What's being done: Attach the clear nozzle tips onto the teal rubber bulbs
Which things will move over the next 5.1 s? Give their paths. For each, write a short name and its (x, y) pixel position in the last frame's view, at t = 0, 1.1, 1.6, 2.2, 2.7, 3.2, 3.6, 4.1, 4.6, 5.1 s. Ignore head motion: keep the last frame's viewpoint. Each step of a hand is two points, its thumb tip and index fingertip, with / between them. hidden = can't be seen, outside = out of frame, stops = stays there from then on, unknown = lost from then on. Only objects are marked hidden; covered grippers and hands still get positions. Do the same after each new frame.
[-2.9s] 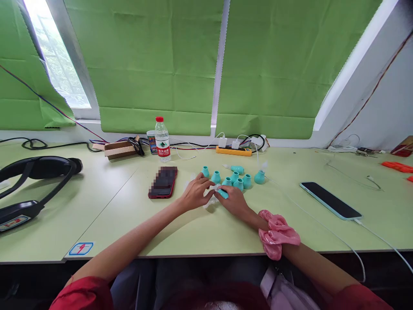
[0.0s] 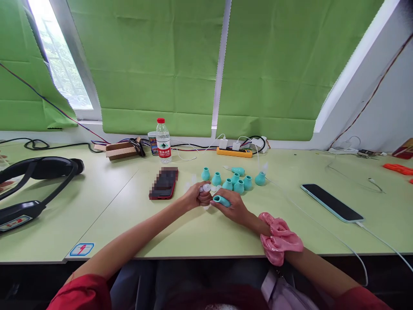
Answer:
teal rubber bulb: (222, 201) (233, 178) (222, 168) (223, 172) stops
teal rubber bulb: (238, 171) hidden hidden (236, 151) (220, 189) (222, 187) (219, 194) stops
clear nozzle tip: (228, 168) hidden hidden (230, 148) (209, 183) (212, 183) stops
left hand: (212, 181)/(202, 193) (218, 197)/(218, 188) (215, 198)/(219, 194) (211, 188)/(212, 183) (211, 185)/(211, 182) (208, 188)/(210, 179) (212, 187)/(212, 185) (212, 184)/(214, 186) (212, 186)/(213, 188) (214, 186)/(214, 190)
right hand: (213, 202)/(214, 201) (224, 177)/(226, 179) (217, 166)/(225, 168) (232, 152)/(234, 151) (216, 193)/(215, 187) (216, 189)/(217, 182) (216, 185)/(213, 189) (217, 184)/(215, 191) stops

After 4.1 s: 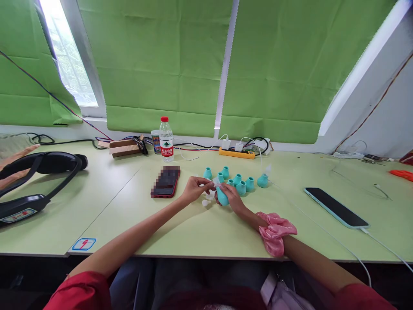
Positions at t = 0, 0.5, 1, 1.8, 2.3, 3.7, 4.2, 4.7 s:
teal rubber bulb: (222, 196) (222, 197) (222, 197) (221, 196) (225, 194) (216, 203) (222, 195) (237, 190)
clear nozzle tip: (216, 183) (216, 183) (217, 183) (217, 182) (215, 181) (209, 198) hidden hidden
left hand: (214, 184)/(216, 186) (214, 186)/(215, 188) (216, 186)/(216, 190) (215, 186)/(216, 187) (212, 182)/(211, 186) (216, 187)/(203, 196) (207, 186)/(206, 185) (204, 185)/(202, 174)
right hand: (219, 184)/(217, 191) (219, 185)/(218, 193) (221, 186)/(218, 193) (220, 185)/(218, 194) (221, 181)/(216, 190) (208, 207)/(209, 208) (214, 197)/(215, 195) (229, 193)/(232, 197)

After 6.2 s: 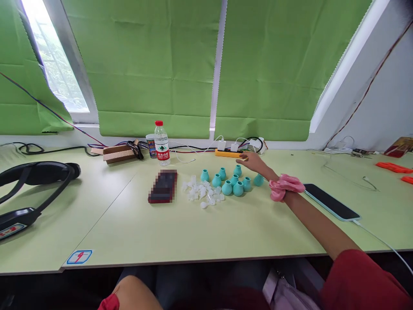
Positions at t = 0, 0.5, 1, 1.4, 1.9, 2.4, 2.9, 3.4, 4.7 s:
teal rubber bulb: (259, 180) (258, 179) (245, 167) (218, 199) (219, 199) (221, 194) (224, 191) (225, 190) (222, 192)
clear nozzle tip: hidden (263, 168) (238, 160) (209, 193) (208, 192) (212, 188) (213, 185) stops
right hand: (237, 161)/(239, 158) (255, 177)/(261, 179) (237, 167)/(238, 163) (211, 201)/(212, 199) (211, 200)/(211, 195) (215, 196)/(215, 189) (217, 194)/(217, 188) (217, 190)/(219, 189) (217, 193)/(219, 192)

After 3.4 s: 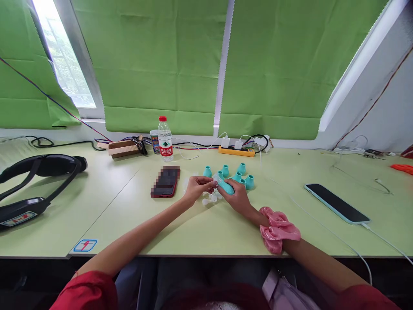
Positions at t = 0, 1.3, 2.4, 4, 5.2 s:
teal rubber bulb: (226, 187) (224, 189) (226, 187) (228, 190) (228, 162)
right hand: (219, 187)/(221, 186) (219, 190)/(221, 189) (218, 188)/(222, 190) (220, 193)/(221, 191) (228, 146)/(228, 142)

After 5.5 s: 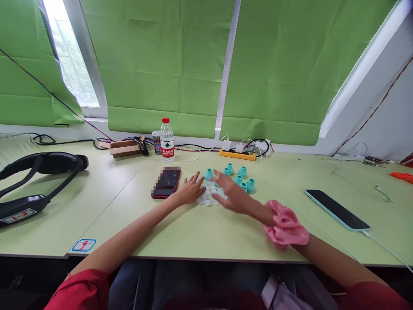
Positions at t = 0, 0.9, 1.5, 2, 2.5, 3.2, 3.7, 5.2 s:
clear nozzle tip: hidden hidden hidden hidden hidden hidden (220, 195) (212, 225)
left hand: (206, 191)/(207, 180) (207, 191)/(208, 184) (209, 191)/(211, 183) (207, 186)/(212, 186) (205, 180)/(213, 180) (204, 192)/(207, 188) (208, 190)/(208, 186) (206, 194)/(207, 195)
right hand: (215, 190)/(211, 177) (208, 207)/(207, 188) (211, 204)/(210, 186) (209, 200)/(208, 184) (208, 205)/(204, 191) (216, 194)/(212, 191) (212, 196)/(211, 184) (215, 227)/(212, 222)

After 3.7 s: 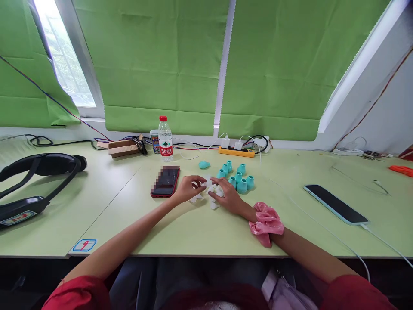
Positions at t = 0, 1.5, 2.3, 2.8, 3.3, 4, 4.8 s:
clear nozzle tip: (218, 191) (211, 221) (211, 191) stops
left hand: (206, 187)/(207, 183) (205, 190)/(206, 191) (206, 191)/(210, 188) (209, 193)/(211, 190) (208, 193)/(211, 189) (209, 193)/(214, 190) (210, 196)/(212, 187)
right hand: (211, 193)/(209, 180) (214, 222)/(211, 218) (211, 196)/(210, 191) (211, 196)/(209, 191) (211, 196)/(209, 191) (211, 193)/(209, 189) (212, 195)/(210, 186)

